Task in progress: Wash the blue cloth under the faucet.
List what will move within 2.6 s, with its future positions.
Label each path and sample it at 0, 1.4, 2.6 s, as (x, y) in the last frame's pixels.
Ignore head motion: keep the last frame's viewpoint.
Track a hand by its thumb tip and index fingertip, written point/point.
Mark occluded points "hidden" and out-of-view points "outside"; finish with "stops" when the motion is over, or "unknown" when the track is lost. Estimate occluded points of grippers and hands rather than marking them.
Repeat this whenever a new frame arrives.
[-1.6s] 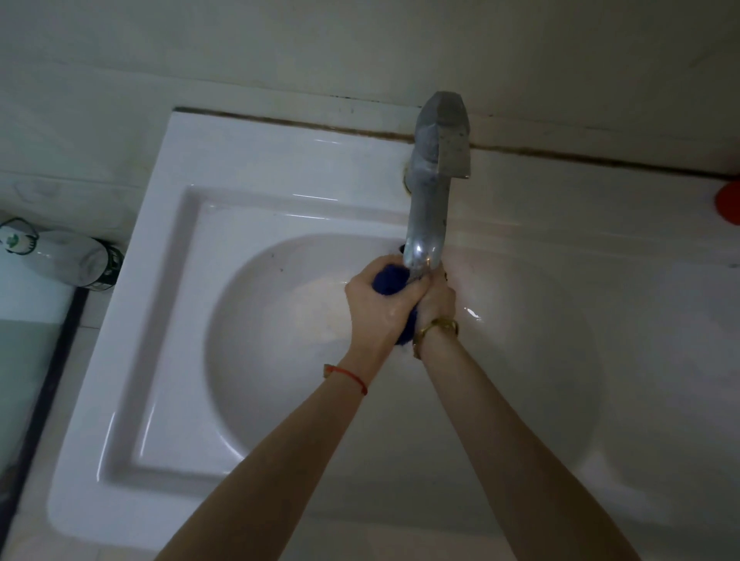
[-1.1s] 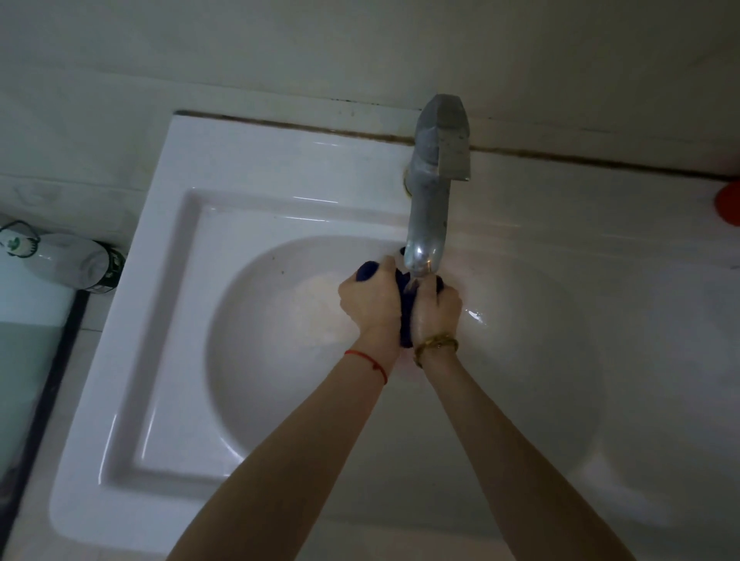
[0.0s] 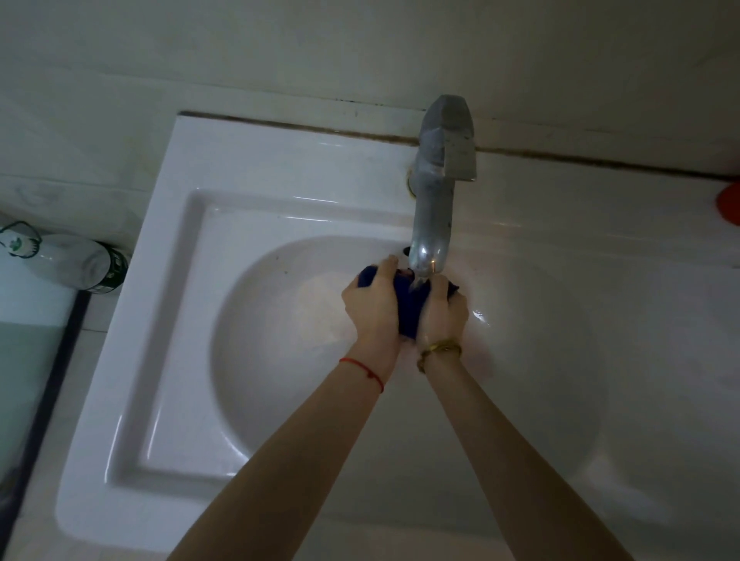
left hand: (397, 271)/(398, 277) (429, 273)/(412, 260) (409, 261)/(406, 244)
right hand: (429, 279)/(414, 294) (427, 261)/(401, 270) (455, 270)/(409, 275)

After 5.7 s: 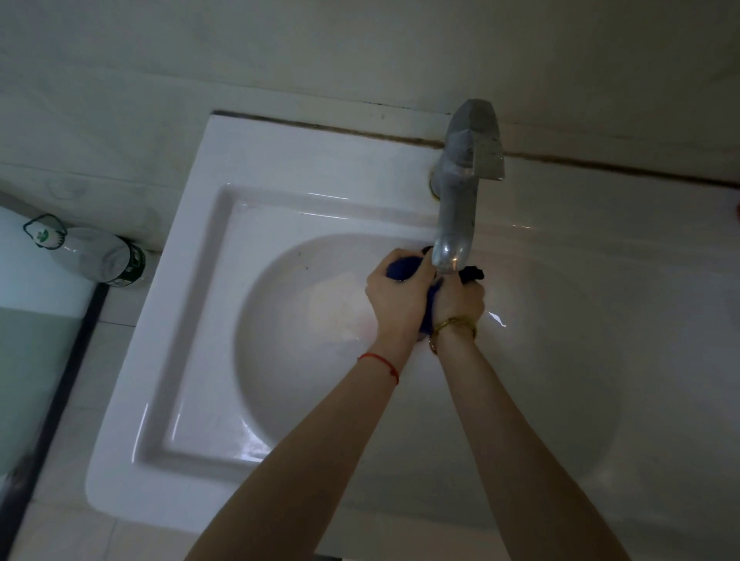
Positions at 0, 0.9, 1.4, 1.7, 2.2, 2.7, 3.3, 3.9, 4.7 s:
blue cloth: (430, 297) (397, 335) (433, 337) (450, 337) (441, 324) (430, 314) (434, 322) (407, 290) (443, 350)
chrome faucet lever: (482, 141) (478, 160) stops
left hand: (435, 267)/(430, 272) (381, 288)/(370, 304) (431, 274)/(425, 283) (447, 283)/(460, 272) (447, 286)/(442, 315) (417, 293)/(414, 310) (452, 287)/(440, 282) (431, 293)/(424, 309) (450, 305)/(442, 308)
right hand: (442, 265)/(439, 276) (478, 245)/(475, 201) (449, 296)/(393, 331) (463, 279)/(400, 305) (445, 301)/(429, 319) (446, 301)/(441, 326) (439, 283)/(426, 308) (454, 299)/(446, 322) (460, 312)/(448, 331)

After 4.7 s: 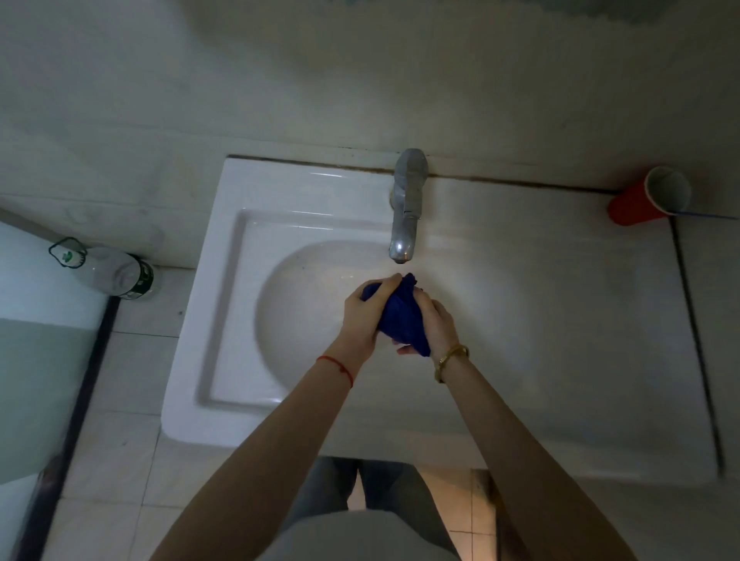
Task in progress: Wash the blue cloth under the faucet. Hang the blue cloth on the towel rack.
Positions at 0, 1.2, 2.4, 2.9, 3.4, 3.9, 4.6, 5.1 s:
blue cloth: (400, 313) outside outside outside outside hidden hidden hidden
left hand: (401, 282)/(398, 285) outside outside outside outside unknown
right hand: (409, 287)/(405, 302) outside outside outside unknown

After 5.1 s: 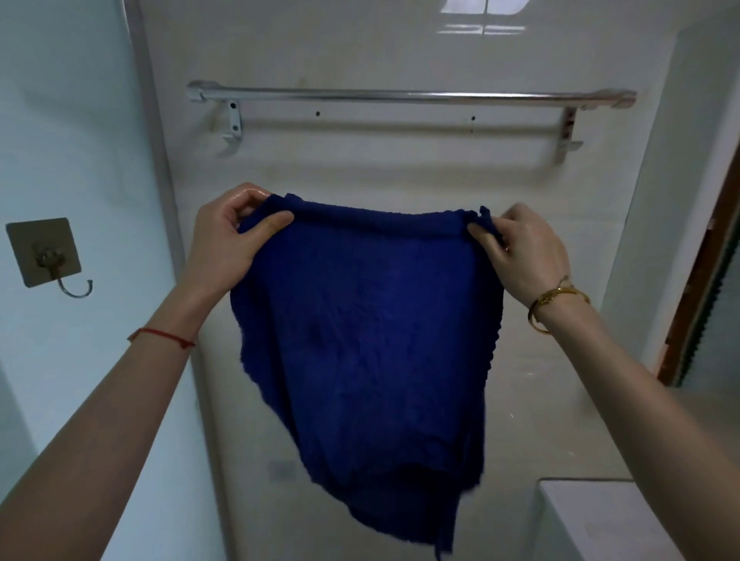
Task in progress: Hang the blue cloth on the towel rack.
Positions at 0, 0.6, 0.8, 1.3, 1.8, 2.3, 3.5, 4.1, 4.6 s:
blue cloth: (379, 353) (364, 316) (365, 308) (403, 203) (405, 122) (409, 214) (399, 238) (412, 241) (397, 234)
left hand: (290, 211)/(286, 209) (274, 143)/(258, 152) (268, 130)/(266, 152) outside outside (338, 91)/(321, 53) (313, 83)/(302, 86) (301, 68)/(276, 59) (299, 94)/(277, 79)
right hand: (476, 219)/(485, 244) (498, 158)/(510, 204) (501, 142)/(503, 183) outside outside (460, 79)/(481, 46) (527, 71)/(527, 77) (526, 63)/(552, 61) (531, 112)/(549, 74)

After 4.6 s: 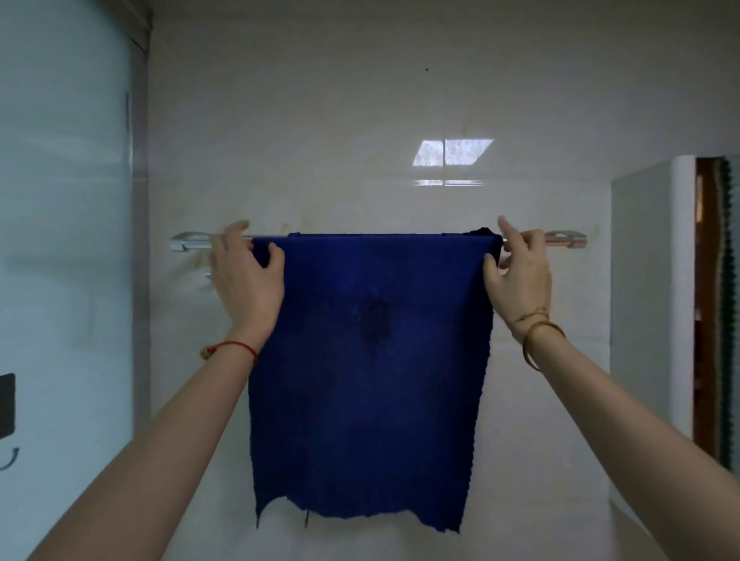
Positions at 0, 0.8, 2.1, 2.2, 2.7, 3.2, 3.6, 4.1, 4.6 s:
blue cloth: (370, 372) (381, 350) (381, 342) (380, 334) (382, 349) (389, 319) (394, 331) (392, 349) (389, 341)
left hand: (271, 244)/(252, 231) (271, 187)/(266, 211) (268, 253)/(266, 264) (267, 238)/(264, 254) (275, 296)/(273, 297) (266, 227)/(261, 226) (271, 258)/(261, 240) (270, 253)/(269, 252) (263, 224)/(260, 221)
right hand: (490, 253)/(500, 222) (493, 177)/(500, 175) (491, 231)/(490, 241) (491, 217)/(496, 228) (483, 281)/(493, 283) (490, 215)/(495, 204) (488, 249)/(494, 229) (496, 261)/(509, 246) (494, 233)/(488, 236)

